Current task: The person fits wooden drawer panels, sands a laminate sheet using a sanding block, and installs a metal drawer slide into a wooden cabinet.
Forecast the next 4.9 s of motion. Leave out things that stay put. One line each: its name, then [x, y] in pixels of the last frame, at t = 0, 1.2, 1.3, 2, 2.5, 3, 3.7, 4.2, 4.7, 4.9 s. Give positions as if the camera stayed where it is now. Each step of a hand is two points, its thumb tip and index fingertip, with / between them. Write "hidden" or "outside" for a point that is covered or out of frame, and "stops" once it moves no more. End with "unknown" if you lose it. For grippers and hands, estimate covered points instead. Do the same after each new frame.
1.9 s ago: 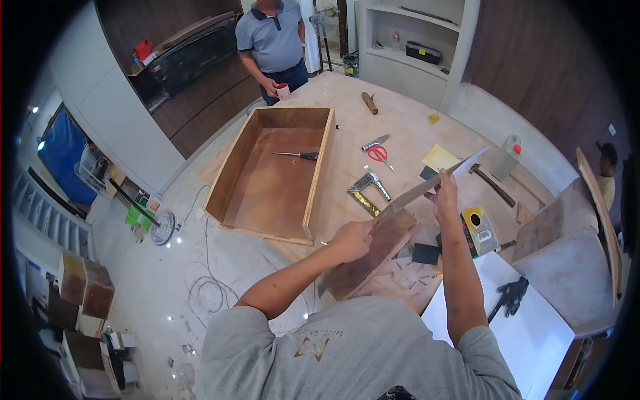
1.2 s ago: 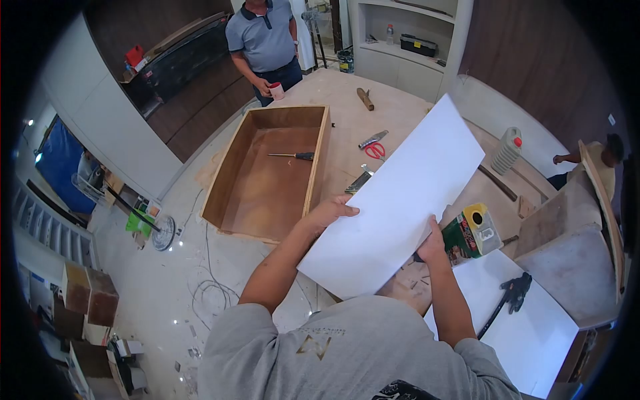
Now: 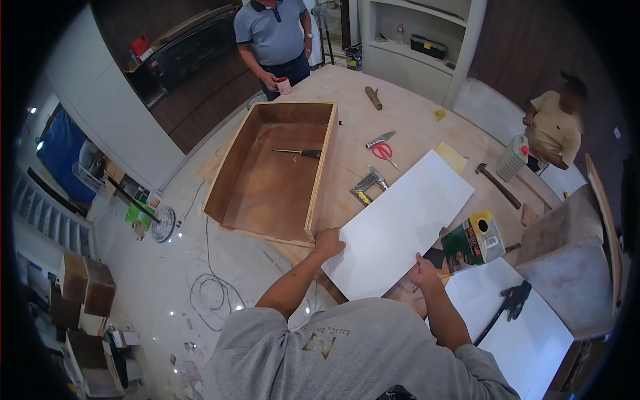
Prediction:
laminate sheet, white on one side and brown on the other: [398, 222] [400, 230] [402, 229] [377, 181] [351, 200] [355, 188] [374, 217] [394, 240] [391, 241] [391, 245]
short yellow pencil: hidden [448, 278] [448, 278] [443, 274] [429, 272] [421, 285] hidden hidden hidden hidden
left hand: [342, 244]/[337, 235] [352, 230]/[343, 232] [353, 230]/[345, 234] [322, 199]/[318, 207] [300, 209]/[293, 218] [305, 208]/[301, 215] [327, 249]/[326, 248] [347, 306]/[355, 288] [353, 309]/[355, 291] [350, 299]/[350, 288]
right hand: [416, 253]/[414, 252] [446, 318]/[454, 317] [442, 319]/[454, 317] [442, 275]/[448, 280] [425, 275]/[426, 273] [422, 285]/[421, 284] [423, 248]/[423, 255] [422, 227]/[421, 226] stops

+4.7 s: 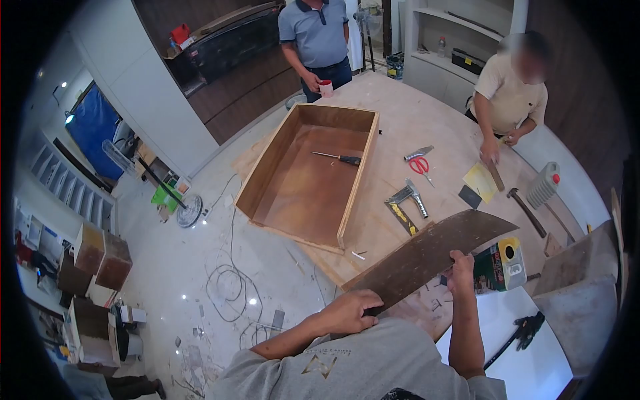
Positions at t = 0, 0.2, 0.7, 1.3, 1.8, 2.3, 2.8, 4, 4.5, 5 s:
laminate sheet, white on one side and brown on the other: [422, 258] [421, 262] [437, 254] [443, 271] [454, 275] [469, 274] [458, 277] [472, 370] [470, 381] [477, 373]
open wooden drawer: [310, 172] [310, 172] [310, 172] [309, 177] [307, 178] [316, 172] [305, 146] [375, 110] stops
left hand: [376, 321]/[381, 304] [375, 311]/[375, 301] [312, 252]/[314, 259] [312, 240]/[315, 247] [351, 242]/[333, 231] [344, 230]/[337, 228] [297, 209]/[295, 204] [371, 285]/[372, 264] [360, 255]/[362, 250] [399, 261]/[394, 256]
right hand: [453, 250]/[451, 244] [452, 250]/[448, 242] [490, 248]/[490, 237] [515, 275]/[513, 265] [526, 279]/[525, 268] [529, 286]/[530, 274] [514, 301]/[519, 292] outside outside outside

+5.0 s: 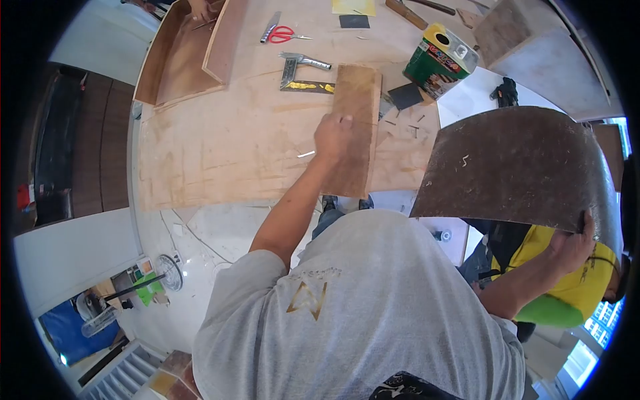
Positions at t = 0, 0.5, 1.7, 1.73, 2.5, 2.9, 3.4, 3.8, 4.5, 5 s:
laminate sheet, white on one side and brown on the other: [515, 168] [509, 160] [514, 169] [515, 169] [526, 171] [521, 176] [521, 180] [520, 180] [519, 181] [516, 167]
narrow wooden panel: [354, 128] [358, 128] [326, 53] stops
left hand: [346, 124]/[337, 125] [352, 132]/[334, 128] [347, 114]/[330, 98] [351, 128]/[334, 109] [401, 163]/[402, 152] [366, 97]/[365, 94] [385, 114]/[367, 87] [408, 122]/[411, 109] [407, 141]/[415, 130] [419, 128]/[413, 123]
right hand: [590, 214]/[586, 207] [584, 212]/[578, 204] [587, 223]/[583, 212] [587, 224]/[583, 213] [588, 227]/[586, 217] [583, 229]/[579, 221] [578, 233]/[575, 224] [578, 233]/[576, 223] [579, 232]/[577, 225] [579, 221]/[584, 217]

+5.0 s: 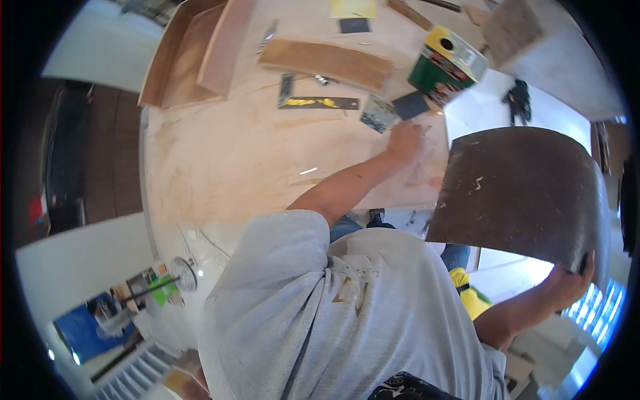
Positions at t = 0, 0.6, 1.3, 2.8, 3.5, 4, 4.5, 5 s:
laminate sheet, white on one side and brown on the other: [522, 192] [371, 89] [247, 172] [243, 177] stops
dark sandpaper piece: [410, 105] [410, 105] [410, 105] [404, 108] [350, 161] [314, 182] [226, 155] [252, 168]
short yellow pencil: hidden hidden [281, 228] hidden hidden hidden hidden [253, 163]
left hand: [423, 141]/[417, 136] [236, 166]/[244, 156] [157, 203]/[156, 202] [264, 192]/[248, 177] [295, 167]/[285, 151] [316, 193]/[324, 179] [244, 167]/[230, 154] [254, 186]/[251, 169]
right hand: [584, 253]/[591, 249] [483, 219]/[499, 185] [270, 216]/[273, 222] [411, 103]/[404, 90] [350, 155]/[366, 153] [314, 189]/[312, 183] [304, 151]/[295, 140] [288, 149]/[286, 133]

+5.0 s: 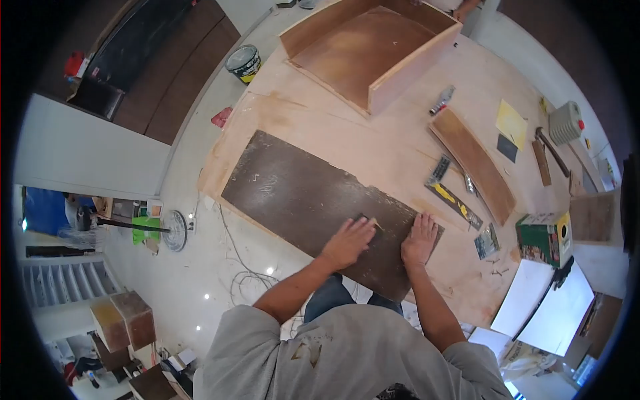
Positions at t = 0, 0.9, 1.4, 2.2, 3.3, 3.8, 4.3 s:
dark sandpaper piece: [362, 220] [296, 170] [355, 195] [247, 190] [294, 164] [303, 203] [308, 244]
short yellow pencil: [376, 224] [367, 203] [362, 192] hidden [320, 162] [342, 212] [344, 247]
left hand: [364, 247]/[371, 228] [303, 196]/[308, 182] [354, 218]/[364, 209] [261, 199]/[259, 189] [309, 183]/[314, 173] [322, 232]/[333, 218] [325, 264]/[334, 253]

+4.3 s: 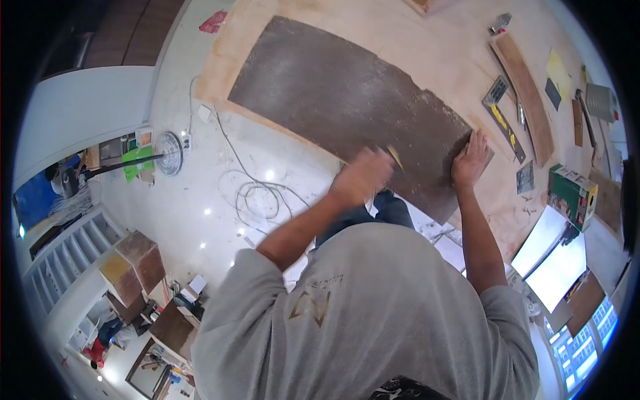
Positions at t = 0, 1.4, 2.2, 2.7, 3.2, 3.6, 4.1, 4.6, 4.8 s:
dark sandpaper piece: [386, 159] [432, 165] [453, 186] [433, 164] [443, 176] [458, 185] [466, 186] [403, 147] [435, 174]
short yellow pencil: [395, 158] [429, 183] hidden hidden hidden hidden hidden hidden [433, 164]
left hand: [372, 178]/[382, 165] [428, 179]/[437, 155] [364, 61]/[362, 51] [359, 70]/[358, 47] stops
right hand: [468, 145]/[475, 131] [435, 166]/[430, 171] [432, 197]/[444, 196] [402, 174]/[424, 163] [427, 188]/[443, 181] [442, 192]/[460, 187] [444, 183]/[467, 179] [383, 161]/[400, 143] [413, 189]/[429, 172]

